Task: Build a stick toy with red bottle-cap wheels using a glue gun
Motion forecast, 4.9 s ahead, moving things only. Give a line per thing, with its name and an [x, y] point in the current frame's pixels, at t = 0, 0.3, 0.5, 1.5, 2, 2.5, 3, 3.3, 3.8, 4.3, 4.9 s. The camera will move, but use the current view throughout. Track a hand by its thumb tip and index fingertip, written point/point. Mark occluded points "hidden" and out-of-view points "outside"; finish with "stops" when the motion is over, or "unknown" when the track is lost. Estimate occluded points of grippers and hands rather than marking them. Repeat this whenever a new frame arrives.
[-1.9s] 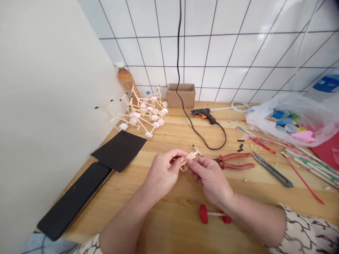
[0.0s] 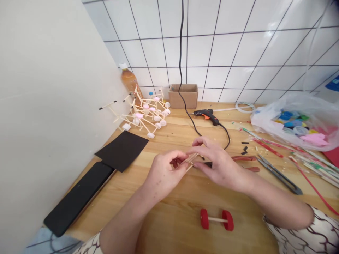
wooden stick toy frame with red cap wheel: [191, 159] [190, 160] [190, 160] [187, 164] [186, 164] [186, 164] [186, 163] [188, 160] [188, 160] [185, 160] [183, 157]
left hand: [188, 163]/[191, 161] [189, 162]/[191, 161] [188, 163]/[190, 161] [186, 161]/[188, 160] [184, 163]/[187, 161] [182, 161]/[187, 162] [180, 161]/[186, 160] [180, 161]/[186, 160] [178, 160]/[186, 159] [176, 158]/[186, 158] [173, 160]/[181, 158]
right hand: [197, 161]/[186, 155] [194, 158]/[186, 158] [194, 158]/[187, 160] [194, 156]/[189, 159] [194, 156]/[189, 159] [195, 156]/[190, 160] [195, 158]/[184, 156] [205, 151]/[201, 158] [192, 179]/[199, 185] [183, 180]/[187, 186] [184, 178]/[177, 173]

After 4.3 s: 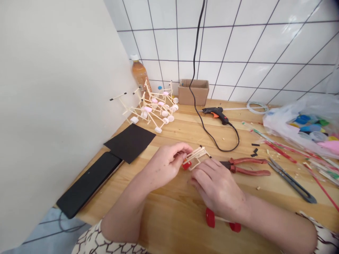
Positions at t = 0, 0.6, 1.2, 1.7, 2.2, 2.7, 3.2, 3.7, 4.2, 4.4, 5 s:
right hand: [192, 177]/[195, 184] [194, 175]/[185, 170] [189, 169]/[182, 164] [190, 171]/[183, 166] [220, 154]/[217, 152] [211, 149]/[207, 152] [209, 150]/[206, 155] stops

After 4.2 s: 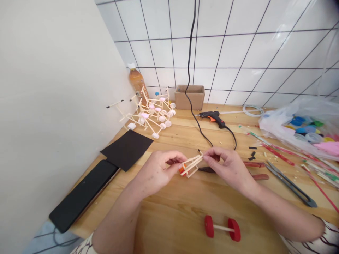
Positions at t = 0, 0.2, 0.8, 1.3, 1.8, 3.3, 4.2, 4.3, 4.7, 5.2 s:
left hand: [183, 165]/[190, 166] [182, 163]/[189, 164] [179, 163]/[187, 163] [177, 172]/[185, 162] [183, 176]/[186, 163] [179, 165]/[186, 162] [179, 164]/[186, 162] [178, 163]/[186, 162] [178, 164]/[186, 162] [182, 165]/[189, 164]

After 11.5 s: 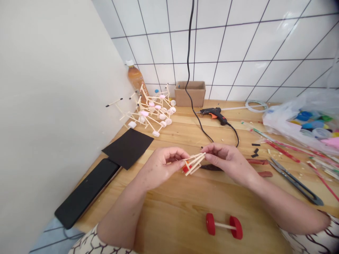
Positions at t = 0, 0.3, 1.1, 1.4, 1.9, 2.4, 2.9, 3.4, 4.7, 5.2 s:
left hand: [187, 162]/[191, 161] [194, 180]/[189, 166] [189, 174]/[187, 172] [187, 171]/[187, 172] [185, 170]/[186, 171] [185, 170]/[186, 171] [186, 172]/[183, 172] [186, 155]/[188, 160] [188, 158]/[186, 156] [186, 160]/[186, 158]

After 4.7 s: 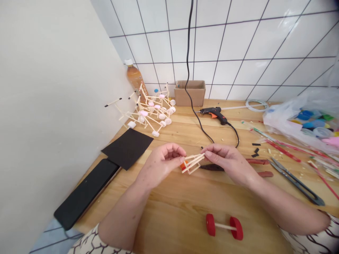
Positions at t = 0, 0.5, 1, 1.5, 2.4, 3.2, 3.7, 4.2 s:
left hand: [188, 159]/[186, 156] [186, 160]/[186, 159] [187, 160]/[186, 159] [185, 159]/[185, 157] [185, 160]/[190, 161] [188, 170]/[195, 161] [188, 173]/[193, 157] [188, 172]/[193, 156]
right hand: [204, 153]/[201, 156] [204, 153]/[201, 156] [205, 153]/[201, 156] [205, 153]/[201, 156] [205, 153]/[201, 155] [205, 152]/[201, 156] [206, 152]/[203, 155] [213, 149]/[212, 154]

